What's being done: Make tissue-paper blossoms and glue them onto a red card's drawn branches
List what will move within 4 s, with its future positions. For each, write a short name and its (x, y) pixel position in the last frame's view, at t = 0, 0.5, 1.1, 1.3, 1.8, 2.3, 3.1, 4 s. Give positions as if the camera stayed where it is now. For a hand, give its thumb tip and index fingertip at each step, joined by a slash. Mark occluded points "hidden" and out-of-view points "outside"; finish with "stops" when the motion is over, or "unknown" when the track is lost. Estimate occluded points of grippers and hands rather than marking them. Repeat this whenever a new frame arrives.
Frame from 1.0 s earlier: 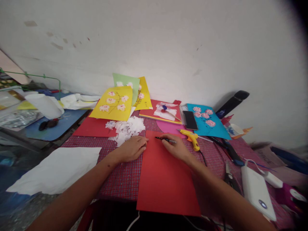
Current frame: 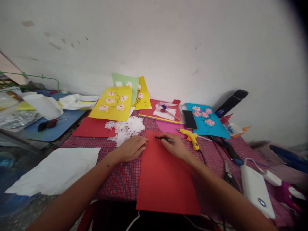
black pen: (165, 139) (167, 140) (173, 146) (176, 151) (183, 165) (190, 183) (192, 193) (186, 155)
right hand: (163, 140)/(159, 139) (165, 141)/(160, 140) (172, 147)/(168, 148) (175, 152)/(171, 152) (182, 167)/(178, 168) (190, 185)/(185, 187) (192, 196)/(187, 199) (182, 156)/(180, 153)

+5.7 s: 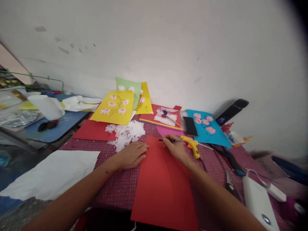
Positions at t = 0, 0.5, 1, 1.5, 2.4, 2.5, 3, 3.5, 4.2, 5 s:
black pen: (170, 141) (180, 138) (180, 147) (184, 149) (180, 153) (177, 150) (166, 146) (167, 146) stops
right hand: (166, 140)/(165, 143) (174, 138)/(174, 137) (175, 147)/(174, 146) (179, 147)/(179, 151) (177, 153)/(174, 152) (174, 152)/(170, 150) (163, 146)/(160, 146) (164, 146)/(161, 147) (164, 147)/(161, 148) (165, 149)/(161, 147)

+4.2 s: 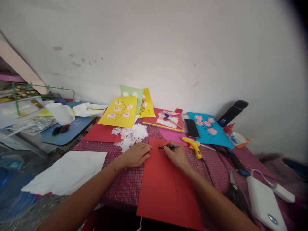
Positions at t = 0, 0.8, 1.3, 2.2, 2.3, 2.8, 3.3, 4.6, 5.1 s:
black pen: (169, 147) (170, 148) (172, 149) (174, 150) (173, 151) (170, 152) (175, 151) (176, 165) (175, 169)
left hand: (149, 155)/(150, 155) (149, 155)/(152, 154) (149, 155)/(151, 155) (149, 156)/(152, 154) (149, 156)/(152, 153) (149, 155)/(152, 154) (148, 155)/(150, 155) (148, 161)/(150, 161) (148, 162)/(150, 161)
right hand: (167, 147)/(164, 148) (167, 149)/(163, 148) (169, 150)/(166, 150) (170, 150)/(167, 151) (169, 151)/(166, 151) (166, 153)/(162, 152) (171, 151)/(169, 152) (172, 165)/(168, 162) (172, 168)/(168, 168)

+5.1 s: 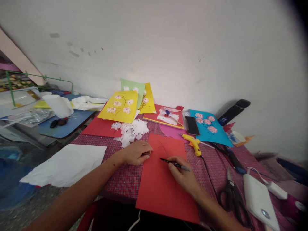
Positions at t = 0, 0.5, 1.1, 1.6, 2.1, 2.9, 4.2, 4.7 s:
black pen: (175, 165) (175, 166) (175, 163) (174, 164) (173, 163) (181, 179) (179, 187) (179, 188)
right hand: (171, 164)/(168, 164) (172, 166)/(167, 164) (171, 162)/(167, 161) (170, 164)/(166, 162) (170, 163)/(167, 161) (176, 179)/(171, 175) (175, 185)/(170, 181) (175, 187)/(170, 183)

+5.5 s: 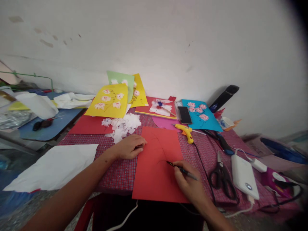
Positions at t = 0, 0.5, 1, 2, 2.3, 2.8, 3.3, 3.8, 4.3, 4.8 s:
black pen: (182, 170) (186, 171) (183, 157) (177, 156) (169, 161) (172, 170) (172, 161) (176, 155) (179, 152) (181, 139)
right hand: (176, 168)/(173, 167) (180, 169)/(176, 164) (177, 156)/(174, 153) (172, 156)/(168, 154) (164, 161)/(159, 157) (167, 169)/(162, 167) (168, 161)/(163, 158) (171, 154)/(168, 152) (173, 152)/(170, 149) (177, 138)/(175, 136)

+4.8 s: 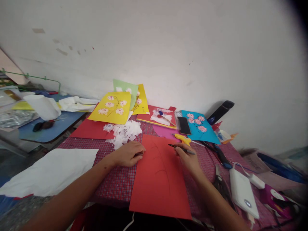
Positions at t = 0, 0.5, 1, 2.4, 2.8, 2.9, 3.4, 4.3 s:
black pen: (181, 149) (175, 148) (172, 145) (175, 147) (176, 147) (176, 147) (175, 150) (173, 152)
right hand: (177, 148)/(174, 146) (172, 147)/(169, 147) (169, 146)/(166, 145) (172, 147)/(171, 147) (173, 147)/(171, 147) (173, 147)/(171, 148) (172, 149)/(171, 150) (171, 151)/(167, 150)

